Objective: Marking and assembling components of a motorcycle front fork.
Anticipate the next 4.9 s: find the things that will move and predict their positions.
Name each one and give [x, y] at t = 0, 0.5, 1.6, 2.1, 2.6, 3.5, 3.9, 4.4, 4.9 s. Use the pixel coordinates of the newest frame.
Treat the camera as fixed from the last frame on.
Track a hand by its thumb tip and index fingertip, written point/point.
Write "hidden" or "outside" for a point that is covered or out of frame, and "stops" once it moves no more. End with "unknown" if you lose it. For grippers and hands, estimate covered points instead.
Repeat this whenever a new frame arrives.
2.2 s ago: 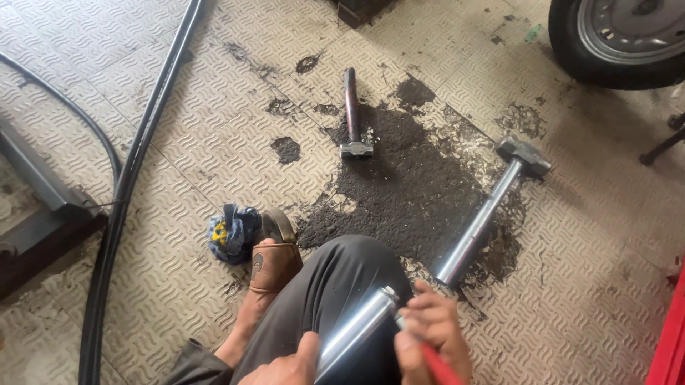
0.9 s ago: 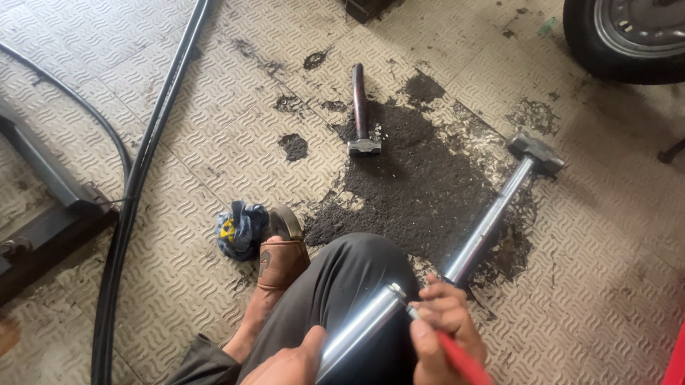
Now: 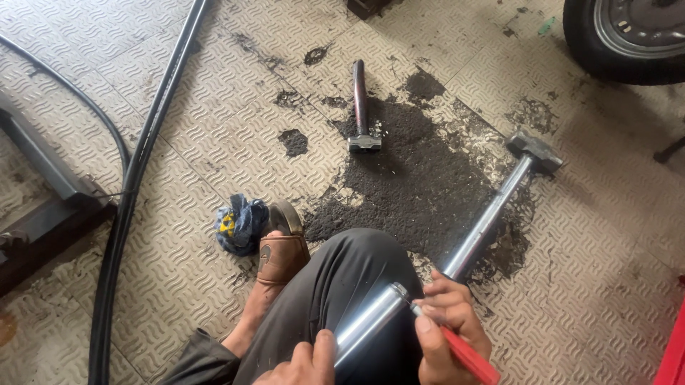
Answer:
red-handled blade tool: [457, 345] [452, 357] [462, 353] [443, 361] [445, 362] [451, 360] [451, 360] [434, 367] [448, 359]
left hand: [319, 357]/[319, 336] [317, 354]/[319, 336] [322, 361]/[322, 341] [323, 358]/[323, 343] [325, 371]/[320, 351] [321, 360]/[323, 342] [323, 367]/[324, 342] [333, 367]/[326, 343] [329, 357]/[328, 336]

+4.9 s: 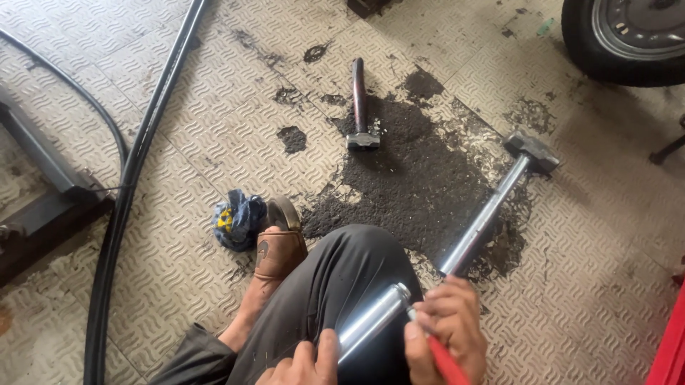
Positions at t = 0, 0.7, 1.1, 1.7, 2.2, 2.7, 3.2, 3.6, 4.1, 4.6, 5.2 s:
chrome fork tube: [367, 325] [369, 327] [371, 324] [368, 329] [372, 332] [371, 332] [372, 335] [374, 334] stops
red-handled blade tool: [440, 353] [449, 352] [448, 351] [455, 349] [442, 360] [456, 357] [451, 359] [441, 358] [455, 356] [445, 364] [457, 364]
left hand: [323, 353]/[322, 331] [325, 353]/[325, 334] [327, 353]/[326, 332] [327, 351]/[321, 330] [330, 363]/[323, 341] [329, 360]/[327, 333] [332, 363]/[326, 333] [331, 360]/[328, 333] [339, 358]/[329, 339] [336, 360]/[329, 338] [338, 365]/[330, 339]
right hand: [411, 324]/[420, 330] [411, 323]/[421, 329] [414, 325]/[425, 332] [411, 329]/[423, 335] [414, 329]/[423, 333] [419, 323]/[425, 327] [427, 331]/[437, 327] [416, 324]/[427, 327] [417, 329]/[430, 333] [419, 332]/[434, 337] [428, 329]/[440, 336]

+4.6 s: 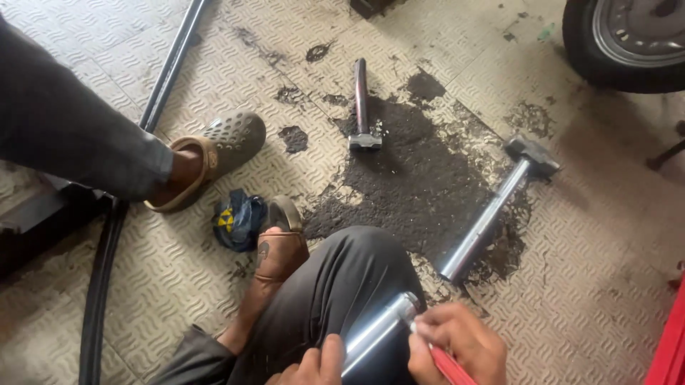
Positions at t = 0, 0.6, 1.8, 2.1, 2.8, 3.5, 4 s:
red-handled blade tool: [444, 360] [456, 361] [461, 355] [472, 352] [453, 360] [466, 353] [467, 354]
left hand: [334, 356]/[328, 334] [336, 362]/[329, 336] [335, 360]/[333, 324] [331, 358]/[334, 324] [326, 356]/[345, 317] stops
right hand: [419, 328]/[433, 334] [428, 326]/[439, 333] [429, 322]/[445, 335] [431, 327]/[445, 338] [427, 326]/[439, 338] [424, 330]/[442, 345] [428, 326]/[444, 342]

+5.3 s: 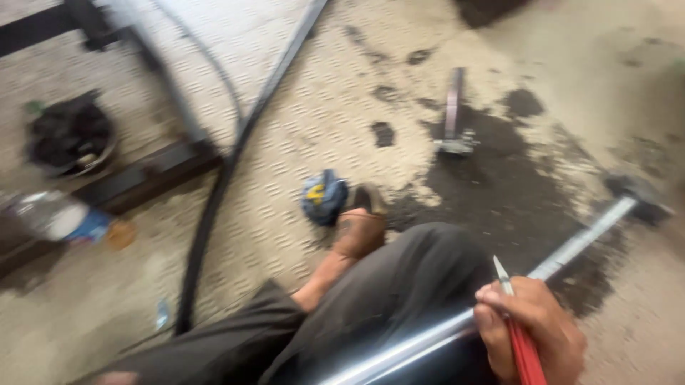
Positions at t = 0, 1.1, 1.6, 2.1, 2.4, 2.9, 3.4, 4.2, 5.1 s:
chrome fork tube: [401, 355] outside outside outside outside outside outside outside outside
red-handled blade tool: [520, 338] outside outside outside outside [361, 316] [347, 332] [348, 348] [346, 357]
left hand: [335, 238]/[335, 226] [357, 247]/[351, 240] unknown
right hand: [500, 309]/[500, 295] outside/[365, 364] outside outside outside [330, 344]/[309, 326] [313, 372]/[302, 355] outside/[306, 382] outside

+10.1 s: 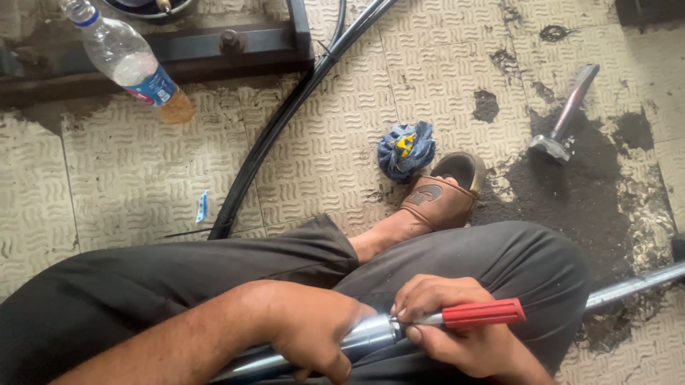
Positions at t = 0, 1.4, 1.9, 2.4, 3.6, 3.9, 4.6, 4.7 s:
left hand: [342, 380]/[367, 354] [341, 382]/[364, 342] [342, 380]/[364, 339] [341, 371]/[358, 330] [342, 376]/[364, 332] [342, 377]/[362, 333] [344, 383]/[364, 342] [344, 383]/[363, 342]

